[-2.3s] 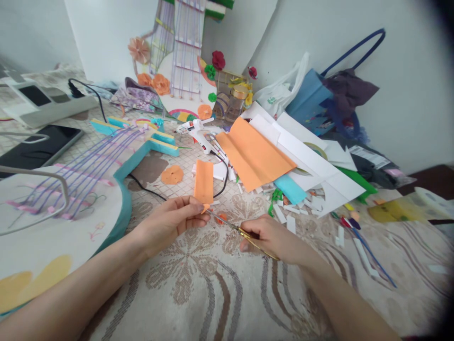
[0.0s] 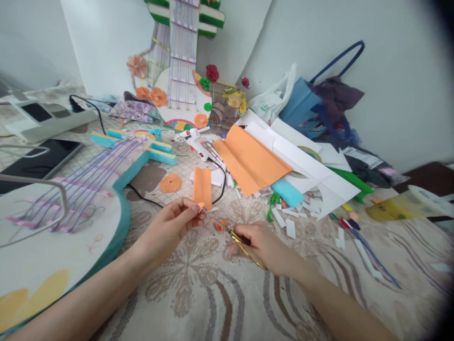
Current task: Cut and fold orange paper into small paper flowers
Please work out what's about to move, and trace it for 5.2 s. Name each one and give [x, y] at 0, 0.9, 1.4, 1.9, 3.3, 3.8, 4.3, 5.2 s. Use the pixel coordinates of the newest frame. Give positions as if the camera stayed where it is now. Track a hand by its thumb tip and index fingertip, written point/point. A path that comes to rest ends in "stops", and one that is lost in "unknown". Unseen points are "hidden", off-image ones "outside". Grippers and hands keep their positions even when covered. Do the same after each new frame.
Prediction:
gold-handled scissors: [236, 238] [233, 234] [245, 200] stops
small orange paper flower cutout: [201, 207] [200, 205] [201, 208] [210, 212] [211, 214] [212, 217] stops
left hand: [203, 207]/[200, 213] [204, 206]/[201, 211] [204, 207]/[199, 213] [209, 213]/[206, 218] [212, 216]/[208, 214] [213, 218]/[207, 214] [212, 219]/[209, 216] [216, 221]/[213, 221]
right hand: [225, 247]/[248, 250] [223, 244]/[245, 249] [247, 209]/[249, 206] [218, 216]/[215, 213] [216, 216]/[221, 215] [216, 220]/[218, 219] [214, 223]/[216, 224] [218, 224]/[212, 227]

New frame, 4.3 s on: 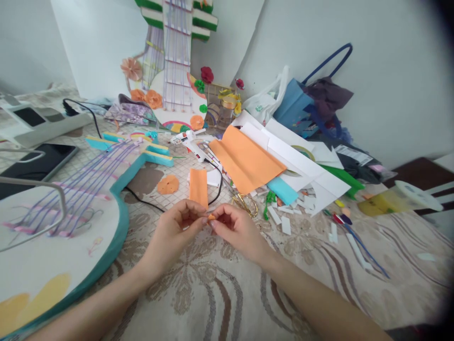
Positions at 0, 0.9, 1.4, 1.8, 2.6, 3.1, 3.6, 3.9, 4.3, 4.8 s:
small orange paper flower cutout: [211, 217] [210, 219] [206, 219] [210, 219] [211, 224] [209, 218] [206, 217] [197, 186] [168, 183] [167, 185]
left hand: [209, 219]/[206, 216] [213, 221]/[211, 221] [207, 221]/[207, 214] [209, 223]/[209, 216] [209, 213]/[207, 221] [201, 205]/[206, 210] [204, 215]/[201, 210] [199, 210]/[197, 201] [202, 216]/[203, 211] [205, 220]/[206, 215]
right hand: [211, 223]/[213, 223] [215, 223]/[209, 227] [218, 221]/[210, 221] [218, 209]/[216, 214] [220, 211]/[222, 216] [223, 221]/[212, 223] [208, 218]/[212, 212] [197, 186]/[199, 181] [170, 183]/[170, 178] [168, 181]/[171, 180]

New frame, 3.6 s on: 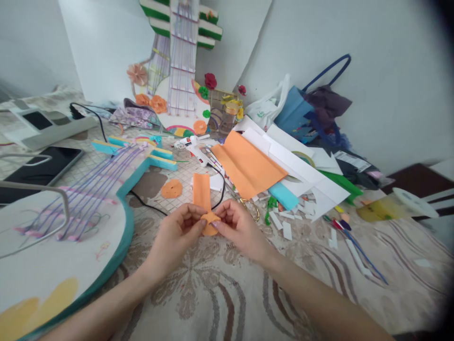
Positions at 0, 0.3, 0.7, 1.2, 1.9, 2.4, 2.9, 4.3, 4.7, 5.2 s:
small orange paper flower cutout: [210, 223] [201, 191] [172, 187] [170, 189] [165, 190] [171, 189] stops
orange paper strip: [201, 191] [201, 191] [201, 191] [201, 191] [201, 191] [201, 191] [199, 194] [216, 203] [224, 205] [229, 199]
left hand: [210, 221]/[206, 216] [204, 216]/[202, 207] [207, 221]/[208, 216] [209, 225]/[211, 220] [208, 228]/[211, 225] [206, 230]/[213, 230] [191, 213]/[196, 204] [203, 218]/[213, 213] [216, 220]/[224, 214] [213, 211]/[223, 206]
right hand: [213, 223]/[216, 218] [202, 191]/[204, 187] [174, 187]/[174, 183] [172, 185]/[175, 184] [163, 194]/[166, 189] [170, 174]/[172, 178] [216, 209]/[206, 207] [231, 223]/[227, 216] [236, 221]/[232, 217] [241, 215]/[237, 212]

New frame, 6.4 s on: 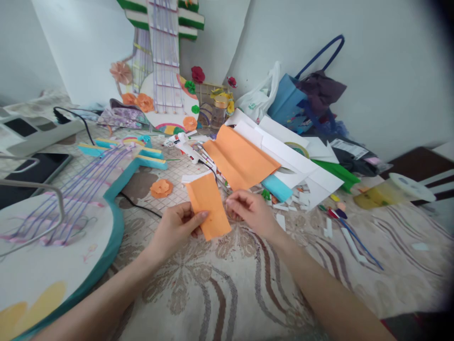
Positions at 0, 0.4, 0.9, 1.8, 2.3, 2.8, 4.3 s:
gold-handled scissors: [227, 191] [233, 197] [234, 196] [231, 200] [234, 197] [217, 222] [206, 225]
orange paper strip: [209, 206] [204, 202] [208, 205] [194, 201] [197, 200] [179, 187] [183, 189]
left hand: [210, 215]/[207, 218] [205, 210]/[203, 215] [211, 214]/[209, 217] [191, 197]/[192, 193] [197, 201]/[198, 195] [178, 188]/[178, 185] [179, 192]/[182, 181]
right hand: [229, 203]/[231, 208] [236, 205]/[243, 205] [224, 210]/[228, 210] [227, 211]/[228, 218] [223, 209]/[227, 213] [210, 232]/[205, 232] [195, 236]/[199, 246]

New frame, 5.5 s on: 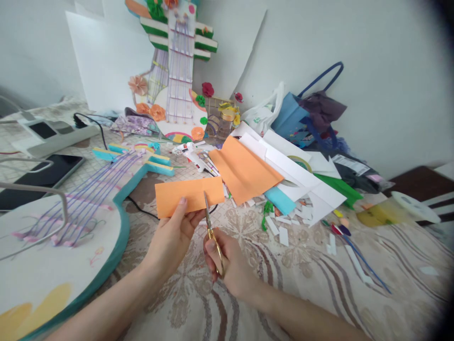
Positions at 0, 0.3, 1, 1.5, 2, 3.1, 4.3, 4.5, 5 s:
gold-handled scissors: [211, 233] [212, 233] [215, 229] [216, 228] [218, 224] [218, 224] [251, 211] stops
orange paper strip: [189, 196] [192, 198] [195, 200] [197, 202] [200, 204] [191, 203] [250, 189] [250, 193] [250, 193]
small orange paper square: hidden hidden hidden hidden hidden [221, 200] [217, 220] [217, 220] [219, 216]
left hand: [190, 198]/[191, 189] [191, 200]/[194, 191] [195, 202]/[198, 195] [196, 203]/[199, 197] [199, 206]/[202, 200] [196, 203]/[203, 196] [216, 227]/[217, 203] [216, 227]/[217, 202] [217, 226]/[215, 225]
right hand: [205, 239]/[208, 254] [208, 238]/[208, 254] [211, 232]/[211, 249] [214, 230]/[213, 250] [217, 227]/[213, 247] [225, 223]/[211, 248] [260, 190]/[264, 184] [230, 212]/[223, 215] [227, 216]/[228, 218]

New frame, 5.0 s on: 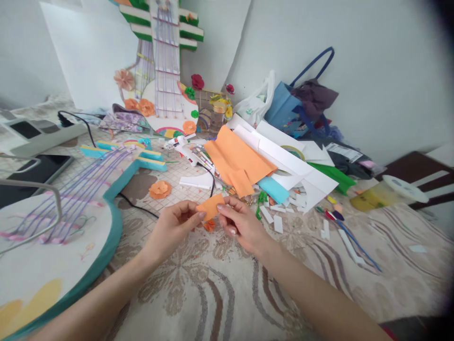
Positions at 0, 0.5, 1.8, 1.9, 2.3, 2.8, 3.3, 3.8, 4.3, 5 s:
small orange paper square: [211, 207] [212, 206] [211, 217] [211, 218] stops
left hand: [208, 216]/[206, 215] [201, 220]/[204, 207] [209, 217]/[203, 221] [208, 215]/[202, 219] [207, 217]/[201, 205] [210, 219]/[204, 206] [208, 215]/[204, 221] [203, 208]/[206, 216] [211, 218]/[207, 222] [208, 214]/[202, 221]
right hand: [219, 206]/[220, 209] [219, 212]/[218, 215] [211, 218]/[212, 221] [210, 218]/[212, 221] [210, 218]/[212, 221] [211, 214]/[212, 220] [213, 212]/[216, 218] [213, 211]/[217, 218] [212, 212]/[214, 220] [213, 210]/[213, 220]

